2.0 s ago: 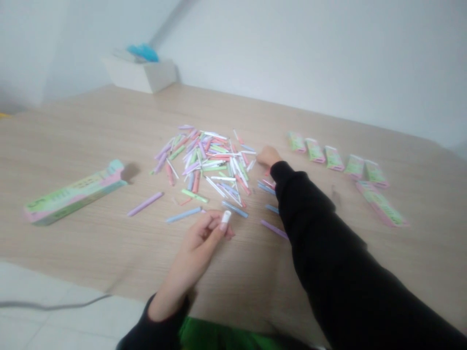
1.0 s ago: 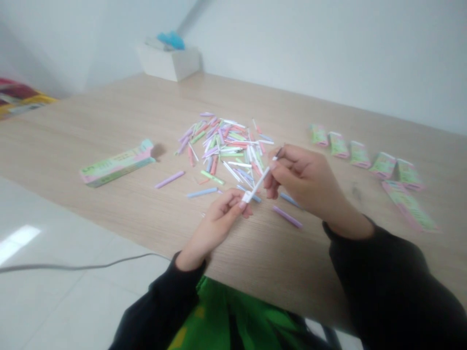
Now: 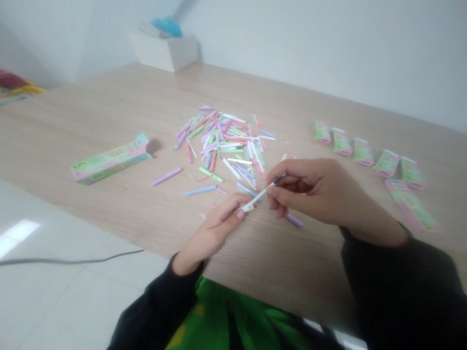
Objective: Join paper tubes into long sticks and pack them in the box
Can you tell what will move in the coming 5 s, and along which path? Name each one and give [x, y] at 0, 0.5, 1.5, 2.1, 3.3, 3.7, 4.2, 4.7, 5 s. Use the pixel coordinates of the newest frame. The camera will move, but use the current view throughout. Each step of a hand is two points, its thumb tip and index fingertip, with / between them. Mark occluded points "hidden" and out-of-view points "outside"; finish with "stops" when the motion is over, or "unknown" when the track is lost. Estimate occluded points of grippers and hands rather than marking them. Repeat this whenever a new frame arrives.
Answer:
white pen barrel tube: [247, 208] [245, 213] [232, 198] [233, 195] [257, 222] [273, 230] [282, 226] [289, 229] [287, 223]
thin white pen refill: [264, 192] [274, 212] [238, 189] [238, 188] hidden hidden hidden hidden hidden
white tapered pen top tube: hidden hidden hidden [266, 138] [285, 204] [304, 208] [312, 210] [319, 215] [332, 214]
left hand: [246, 210]/[257, 210] [244, 213]/[257, 217] [232, 196]/[231, 217] [234, 196]/[229, 216] [265, 223]/[270, 231] [280, 238]/[286, 244] [288, 232]/[288, 244] [290, 231]/[295, 244] [298, 231]/[302, 219]
right hand: [268, 195]/[272, 197] [279, 221]/[293, 227] [271, 140]/[270, 143] [265, 137]/[267, 134] [277, 211]/[278, 206] [294, 219]/[292, 215] [299, 222]/[296, 215] [303, 227]/[302, 224] [312, 224]/[314, 216]

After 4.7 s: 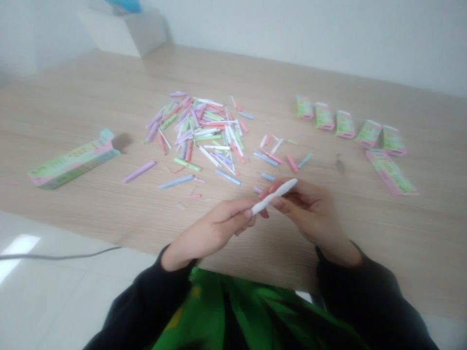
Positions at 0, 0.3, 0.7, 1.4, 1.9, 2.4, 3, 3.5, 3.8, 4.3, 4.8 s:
white pen barrel tube: [258, 207] [258, 202] [261, 203] [263, 207] [266, 200] [270, 201] [269, 196] [265, 213] [270, 191] [258, 199] [248, 197]
white tapered pen top tube: [284, 189] [296, 186] [301, 187] [291, 189] [297, 185] [301, 188] [310, 177] [319, 178] [317, 173] [304, 182] [270, 173]
left hand: [259, 209]/[266, 222] [266, 208]/[273, 196] [272, 212]/[266, 209] [270, 215]/[270, 230] [272, 206]/[263, 219] [268, 203]/[270, 219] [283, 203]/[281, 199] [278, 200]/[280, 222] [283, 200]/[282, 201] [265, 201]/[269, 200] [245, 197]/[253, 209]
right hand: [269, 203]/[268, 201] [278, 199]/[280, 191] [282, 196]/[283, 188] [276, 202]/[277, 194] [280, 200]/[284, 189] [282, 198]/[282, 194] [297, 184]/[293, 184] [305, 187]/[302, 184] [300, 181]/[295, 176] [281, 189]/[286, 191] [247, 190]/[257, 185]

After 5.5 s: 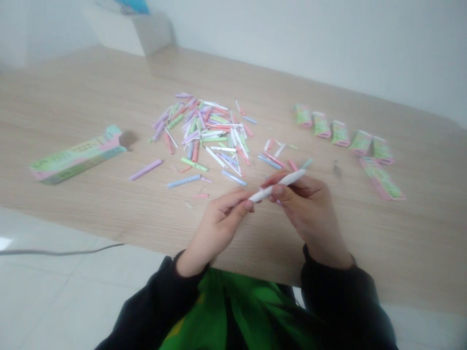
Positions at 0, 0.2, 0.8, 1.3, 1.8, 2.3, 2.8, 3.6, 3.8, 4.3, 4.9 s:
white pen barrel tube: [257, 196] [253, 198] [250, 198] [249, 198] [250, 204] [251, 205] [248, 198] [256, 201] [265, 205] [269, 208] [268, 212]
white tapered pen top tube: [290, 178] [284, 180] [276, 182] [276, 184] [278, 189] [285, 194] [282, 184] [301, 187] [296, 189] [300, 194] [302, 195]
left hand: [256, 200]/[260, 207] [251, 202]/[255, 212] [246, 204]/[249, 215] [246, 205]/[250, 211] [250, 208]/[253, 214] [252, 208]/[254, 210] [247, 201]/[254, 200] [264, 201]/[259, 208] [265, 199]/[267, 222] [269, 206]/[267, 229] [269, 211]/[264, 232]
right hand: [269, 189]/[269, 184] [256, 196]/[264, 186] [254, 193]/[257, 183] [259, 193]/[260, 192] [259, 201]/[260, 193] [267, 201]/[266, 195] [268, 187]/[266, 186] [286, 187]/[284, 187] [281, 194]/[277, 193] [284, 196]/[280, 198] [289, 196]/[284, 199]

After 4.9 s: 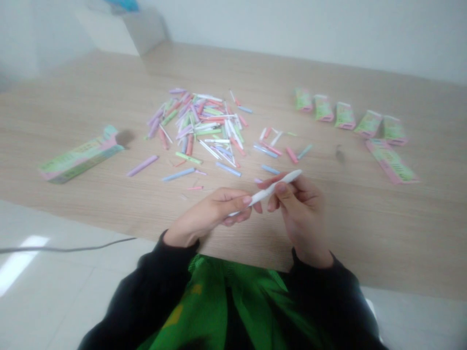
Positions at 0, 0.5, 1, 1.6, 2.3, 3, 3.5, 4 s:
white pen barrel tube: [256, 198] [252, 205] [250, 205] [251, 207] [259, 191] [217, 165] [210, 162] [224, 161]
white tapered pen top tube: [287, 179] [288, 178] [291, 179] [288, 178] [280, 178] [228, 205] [228, 208] [236, 191]
left hand: [255, 197]/[252, 219] [257, 193]/[262, 217] [260, 194]/[266, 216] [263, 195]/[269, 218] [264, 195]/[257, 215] [223, 158]/[225, 172] [215, 162]/[220, 176] [233, 165]/[243, 173]
right hand: [274, 181]/[270, 184] [278, 179]/[271, 183] [279, 180]/[274, 185] [274, 181]/[271, 185] [264, 182]/[263, 187] [228, 224]/[224, 193] [231, 223]/[226, 198] [234, 205]/[236, 190]

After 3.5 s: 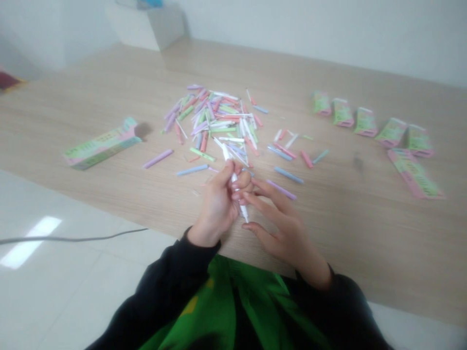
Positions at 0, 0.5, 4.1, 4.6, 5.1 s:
white pen barrel tube: [228, 160] [242, 160] hidden hidden hidden
white tapered pen top tube: [243, 208] [251, 192] [161, 240] hidden hidden
long open pastel carton: [102, 145] [102, 145] hidden [195, 207] hidden
left hand: [232, 161]/[238, 175] [251, 165]/[261, 174] unknown
right hand: [244, 223]/[242, 197] [247, 205]/[251, 190] [190, 234]/[167, 235] [202, 206]/[198, 227] [216, 201]/[184, 211]

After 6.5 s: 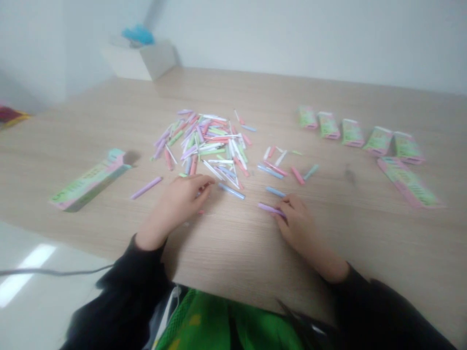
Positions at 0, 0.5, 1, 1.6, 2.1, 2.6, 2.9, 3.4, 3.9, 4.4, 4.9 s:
purple pen barrel tube: [271, 209] [247, 241] [196, 219] [146, 214] [155, 216] [154, 225] [154, 232] [157, 220] [171, 226] [191, 240] [201, 244]
short teal tube: [312, 172] [312, 172] [308, 176] [310, 166] [299, 169] stops
small thin lilac plunger: hidden [202, 195] [202, 195] [202, 195] [202, 195] [202, 195] [202, 195] [201, 192] [197, 190] [205, 232] [223, 237]
left hand: [211, 185]/[215, 186] [253, 229]/[260, 243] [198, 212]/[210, 218] [149, 201]/[159, 209] [158, 207]/[167, 211] unknown
right hand: [279, 212]/[275, 212] [260, 227]/[254, 213] [313, 166]/[319, 177] [302, 164]/[306, 171] [217, 217]/[214, 211] [197, 222]/[205, 230] [180, 225]/[189, 235] [205, 191]/[202, 194] [201, 194]/[191, 188] [215, 224]/[207, 226] [229, 230]/[218, 234]

